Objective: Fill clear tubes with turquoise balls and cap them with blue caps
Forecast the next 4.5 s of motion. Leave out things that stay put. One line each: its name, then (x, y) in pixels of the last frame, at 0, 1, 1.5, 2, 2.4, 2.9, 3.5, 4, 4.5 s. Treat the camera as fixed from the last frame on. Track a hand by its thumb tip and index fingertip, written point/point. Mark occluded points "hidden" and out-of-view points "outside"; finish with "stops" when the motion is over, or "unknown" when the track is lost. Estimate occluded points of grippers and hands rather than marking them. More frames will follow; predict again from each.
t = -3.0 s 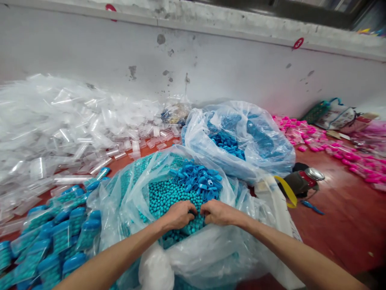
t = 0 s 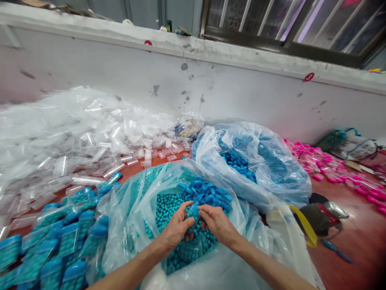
clear tube of turquoise balls: (191, 223) (187, 228) (187, 233) hidden hidden hidden hidden hidden hidden
blue cap: (194, 211) (188, 213) (185, 215) hidden hidden hidden hidden hidden hidden
clear tube of turquoise balls: hidden hidden hidden (195, 250) (196, 238) (194, 243) (176, 217) (178, 216) (180, 217)
left hand: (197, 218)/(193, 203) (194, 217)/(191, 203) (193, 216)/(192, 211) (99, 206)/(98, 192) (191, 233)/(200, 226) (194, 230)/(198, 229) (186, 209)/(185, 204) (186, 209)/(183, 206) (187, 212)/(184, 209)
right hand: (199, 211)/(194, 216) (183, 248)/(186, 207) (175, 239)/(184, 206) (212, 236)/(208, 236) (207, 237)/(204, 237) (202, 234)/(202, 235) (205, 244)/(201, 242) (187, 256)/(187, 244) (208, 208)/(205, 208)

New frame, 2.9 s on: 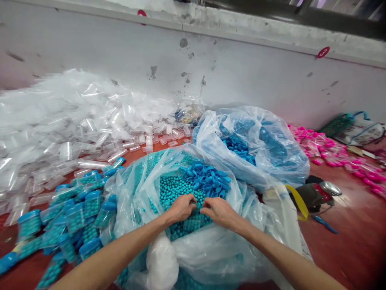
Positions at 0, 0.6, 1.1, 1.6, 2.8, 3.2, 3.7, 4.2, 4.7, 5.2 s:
clear tube of turquoise balls: (194, 216) (178, 195) (179, 193) (182, 195) (184, 199) (184, 201) (186, 196) (187, 200) (189, 200) hidden
left hand: (194, 207)/(198, 206) (186, 188)/(185, 184) (187, 188)/(184, 186) (187, 190)/(185, 188) (189, 191)/(189, 181) (190, 191)/(189, 185) (190, 189)/(188, 177) (191, 192)/(189, 180) (193, 189)/(193, 187) (104, 188)/(101, 178)
right hand: (202, 209)/(202, 211) (204, 217)/(200, 216) (188, 227)/(187, 218) (207, 187)/(204, 187) (194, 191)/(190, 193) (194, 194)/(190, 195) (186, 202)/(186, 177) (183, 211)/(185, 181) (182, 208)/(184, 182) (201, 212)/(188, 205)

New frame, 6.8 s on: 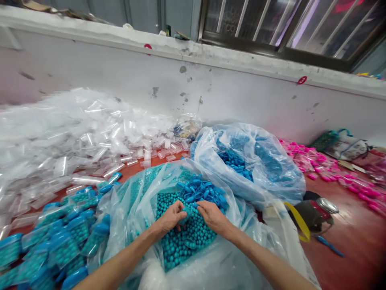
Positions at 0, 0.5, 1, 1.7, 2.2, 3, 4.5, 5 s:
clear tube of turquoise balls: (182, 218) (180, 216) (163, 212) (179, 220) (181, 227) (184, 220) hidden hidden
clear tube of turquoise balls: hidden hidden hidden hidden hidden hidden (181, 219) (169, 214)
left hand: (190, 212)/(184, 211) (188, 208)/(186, 202) (171, 204)/(170, 200) (186, 215)/(185, 202) (188, 214)/(187, 210) unknown
right hand: (197, 207)/(193, 208) (198, 202)/(193, 195) (190, 220)/(186, 222) (187, 209)/(185, 213) (187, 212)/(184, 218) (178, 241)/(181, 197) (184, 206)/(185, 211) (183, 199)/(181, 193)

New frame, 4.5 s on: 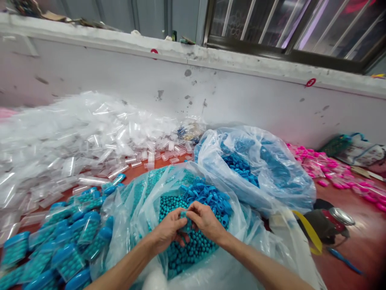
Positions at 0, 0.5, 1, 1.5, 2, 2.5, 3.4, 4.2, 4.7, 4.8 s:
clear tube of turquoise balls: (185, 225) (172, 219) (178, 219) (179, 225) (185, 218) (185, 226) hidden hidden hidden hidden
left hand: (191, 217)/(191, 215) (180, 211)/(178, 211) (186, 212)/(185, 207) (187, 214)/(186, 209) (188, 218)/(188, 200) (191, 211)/(190, 209) unknown
right hand: (188, 211)/(189, 217) (186, 203)/(184, 197) (188, 212)/(181, 207) (190, 217)/(183, 220) (190, 213)/(187, 203) (180, 235)/(183, 209) (177, 245)/(175, 248) (189, 209)/(188, 217) (196, 213)/(194, 215) (196, 211)/(193, 211)

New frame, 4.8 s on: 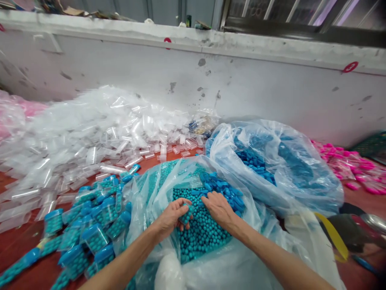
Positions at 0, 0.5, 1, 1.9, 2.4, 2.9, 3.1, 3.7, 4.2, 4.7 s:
clear tube of turquoise balls: (185, 213) (187, 214) (172, 207) (189, 216) (190, 220) (190, 225) (190, 220) (193, 217) (162, 202) hidden
blue cap: hidden hidden hidden (193, 206) (193, 209) (193, 215) (194, 210) (192, 203) (165, 192) hidden
left hand: (192, 206)/(191, 204) (193, 207)/(192, 204) (181, 200)/(181, 196) (195, 209)/(192, 198) (194, 213)/(195, 202) (196, 215)/(196, 208) (196, 212)/(195, 205) (198, 207)/(197, 198) (168, 195)/(165, 187) (158, 210)/(163, 201)
right hand: (209, 204)/(205, 204) (207, 215)/(199, 200) (208, 222)/(201, 224) (201, 209)/(201, 219) (202, 216)/(205, 225) (203, 220)/(204, 228) (202, 211)/(198, 203) (188, 228)/(191, 197) (185, 215)/(184, 192) (177, 231)/(177, 219)

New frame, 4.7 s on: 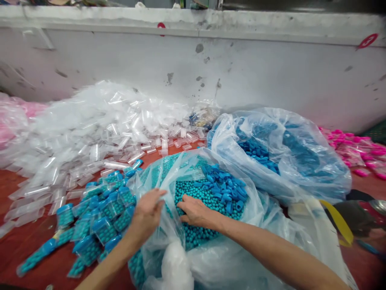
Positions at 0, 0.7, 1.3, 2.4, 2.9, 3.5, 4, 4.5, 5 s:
clear tube of turquoise balls: hidden (187, 206) (185, 203) (190, 209) (191, 207) (193, 217) hidden hidden hidden
left hand: (160, 202)/(165, 193) (177, 206)/(180, 191) (192, 199)/(191, 193) (195, 198)/(194, 193) (196, 200)/(195, 192) (198, 205)/(197, 200) (114, 202)/(113, 191) (153, 219)/(158, 203) (151, 218)/(160, 204)
right hand: (180, 221)/(180, 210) (195, 206)/(190, 204) (204, 182)/(202, 183) (199, 202)/(194, 205) (200, 197)/(197, 183) (188, 227)/(188, 196) (181, 207)/(178, 202) (177, 211)/(173, 205) (176, 211)/(167, 207)

